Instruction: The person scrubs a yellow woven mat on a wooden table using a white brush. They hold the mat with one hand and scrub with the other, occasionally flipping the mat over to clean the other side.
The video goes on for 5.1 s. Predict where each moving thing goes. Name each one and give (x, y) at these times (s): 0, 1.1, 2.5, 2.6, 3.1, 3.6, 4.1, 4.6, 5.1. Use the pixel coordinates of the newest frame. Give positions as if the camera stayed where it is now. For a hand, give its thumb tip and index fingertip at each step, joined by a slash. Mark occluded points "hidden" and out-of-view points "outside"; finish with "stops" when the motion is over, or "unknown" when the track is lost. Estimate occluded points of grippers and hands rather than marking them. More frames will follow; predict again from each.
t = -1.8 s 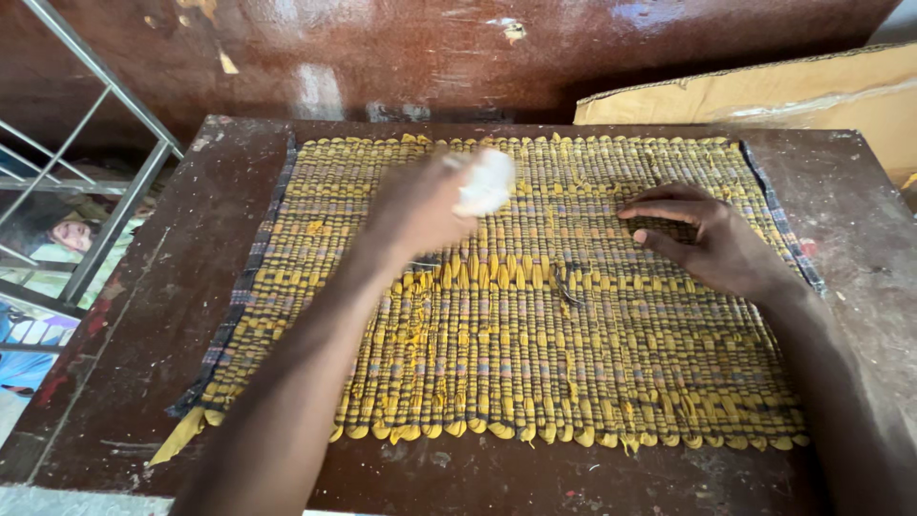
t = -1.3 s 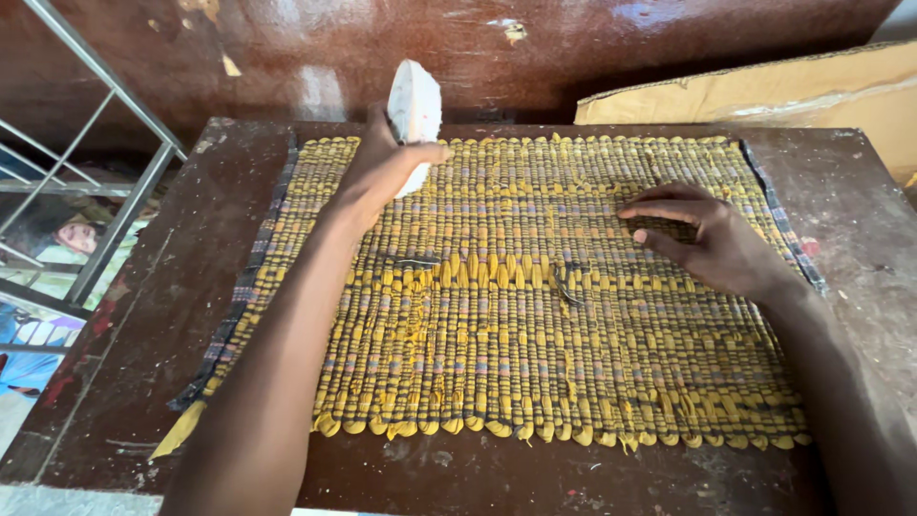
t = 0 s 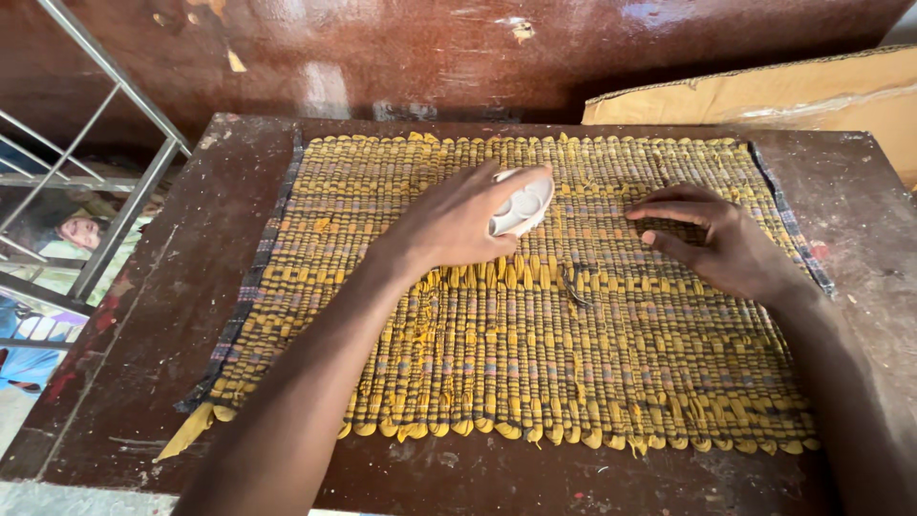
white oval scrub brush: (516, 202) (516, 195) (506, 191) (448, 163) (523, 202) (354, 135) (484, 177) (461, 141) (509, 159)
left hand: (509, 250)/(540, 169) (517, 227)/(522, 171) (508, 228)/(510, 172) (460, 194)/(451, 145) (522, 229)/(533, 171) (388, 145)/(357, 111) (492, 210)/(487, 153) (481, 181)/(458, 113) (502, 200)/(526, 140)

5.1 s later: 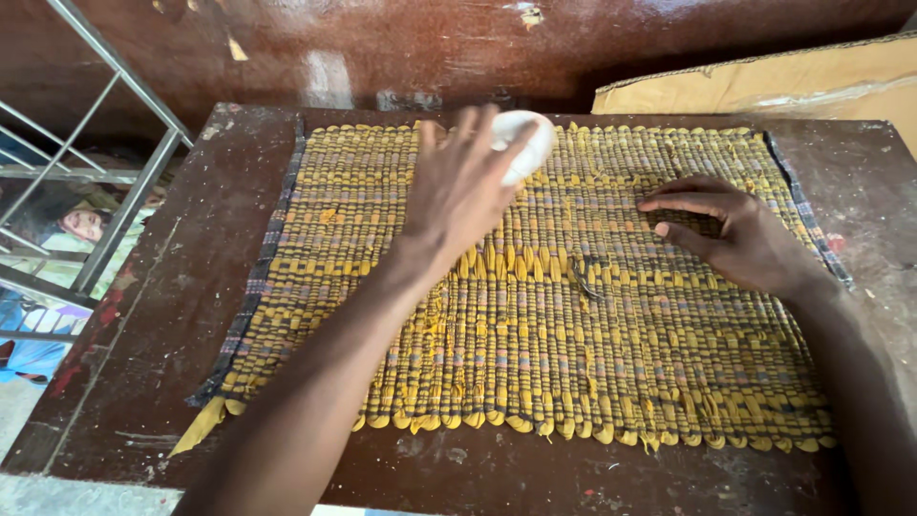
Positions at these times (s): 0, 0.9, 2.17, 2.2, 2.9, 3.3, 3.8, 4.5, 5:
white oval scrub brush: (516, 148) (557, 201) (500, 173) (496, 172) (520, 166) (500, 176) (442, 129) (384, 132) (460, 160)
left hand: (509, 190)/(533, 128) (573, 234)/(563, 170) (508, 202)/(502, 159) (504, 201)/(496, 156) (521, 209)/(514, 152) (506, 212)/(498, 163) (463, 166)/(447, 122) (410, 153)/(382, 113) (470, 182)/(464, 142)

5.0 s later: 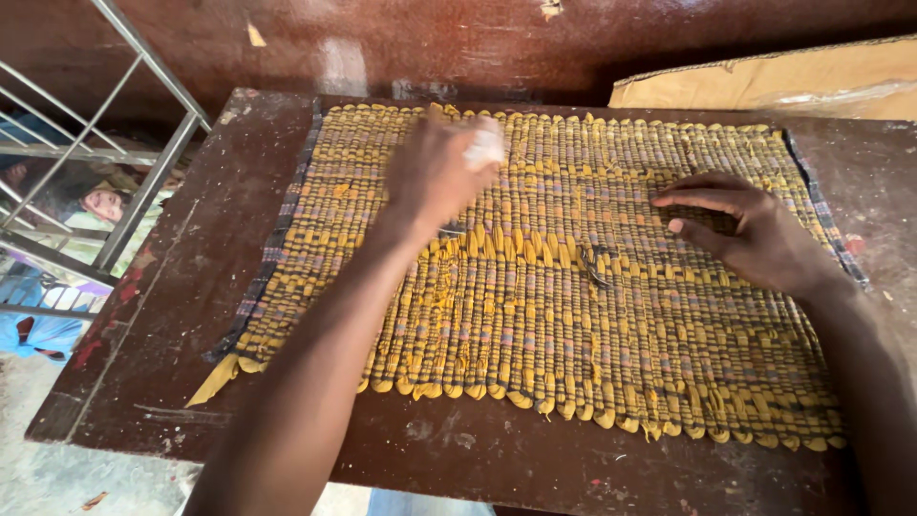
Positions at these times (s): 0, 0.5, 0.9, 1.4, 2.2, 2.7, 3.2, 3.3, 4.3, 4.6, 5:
white oval scrub brush: (479, 146) (515, 155) (395, 119) (511, 149) (477, 141) (582, 213) (454, 145) (423, 135) (466, 139) (487, 162) (418, 118)
left hand: (488, 169)/(484, 128) (526, 180)/(527, 142) (422, 143)/(399, 103) (520, 192)/(520, 132) (485, 172)/(478, 120) (578, 257)/(599, 191) (473, 152)/(458, 128) (441, 141)/(422, 119) (478, 141)/(474, 109) (501, 180)/(488, 134) (432, 123)/(415, 86)

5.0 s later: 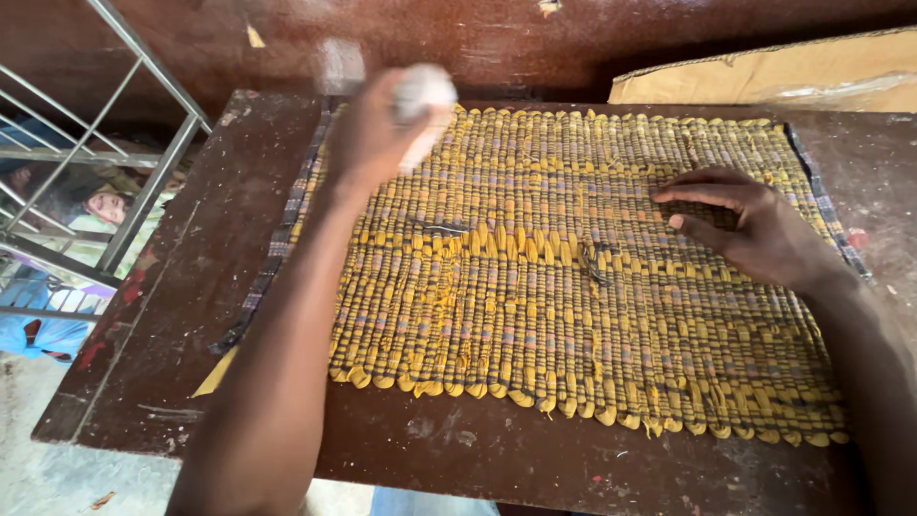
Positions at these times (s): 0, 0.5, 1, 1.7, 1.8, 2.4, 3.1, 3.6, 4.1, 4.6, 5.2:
white oval scrub brush: (421, 112) (399, 123) (535, 184) (534, 170) (520, 170) (568, 147) (647, 178) (647, 185) (632, 196) (757, 146) (775, 143)
left hand: (436, 117)/(418, 80) (424, 142)/(399, 108) (541, 210)/(542, 155) (535, 203)/(531, 150) (527, 196)/(525, 144) (557, 191)/(567, 117) (625, 235)/(619, 134) (604, 238)/(571, 167) stops
right hand: (670, 230)/(652, 205) (671, 232)/(655, 205) (674, 229)/(657, 203) (675, 227)/(657, 199) (673, 227)/(657, 200) (676, 218)/(685, 142) (654, 226)/(666, 149) (656, 230)/(649, 164) (637, 238)/(635, 174) (726, 181)/(755, 129) (747, 171)/(779, 126)

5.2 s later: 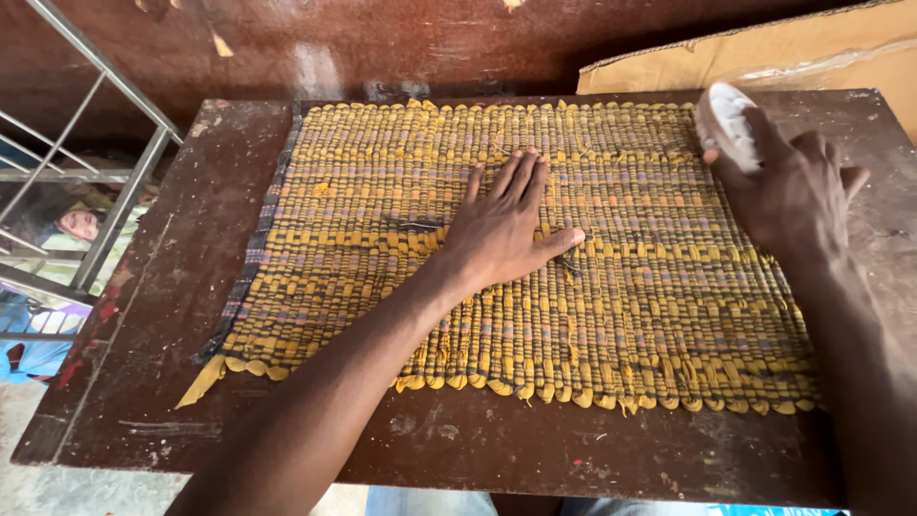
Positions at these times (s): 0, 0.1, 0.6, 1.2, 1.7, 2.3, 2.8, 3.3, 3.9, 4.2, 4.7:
white oval scrub brush: (731, 129) (701, 130) (739, 129) (733, 134) (636, 166) (636, 168) (658, 154) (761, 126) (717, 133) (654, 156) (735, 126)
right hand: (707, 157)/(734, 113) (690, 160)/(697, 130) (729, 148)/(749, 109) (711, 163)/(740, 122) (648, 204)/(655, 142) (646, 210)/(647, 155) (662, 191)/(662, 152) (740, 153)/(777, 109) (705, 168)/(728, 116) (662, 189)/(659, 141) (714, 159)/(747, 112)

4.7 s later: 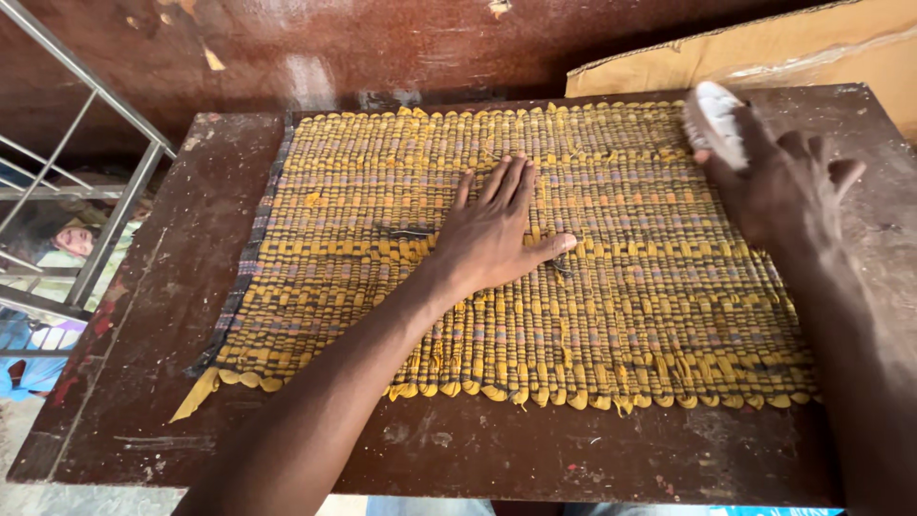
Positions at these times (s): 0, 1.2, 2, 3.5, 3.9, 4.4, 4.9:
white oval scrub brush: (718, 126) (674, 137) (716, 118) (575, 228) (628, 155) (715, 114) (671, 139)
left hand: (567, 241)/(526, 165) (566, 243)/(524, 165) (565, 241)/(525, 165) (504, 200)/(506, 162) (506, 198)/(499, 154) (504, 193)/(491, 147) (505, 195)/(489, 149)
right hand: (699, 159)/(729, 111) (674, 173)/(695, 127) (707, 149)/(740, 96) (613, 235)/(582, 209) (640, 197)/(636, 156) (722, 141)/(727, 115) (677, 166)/(679, 124)

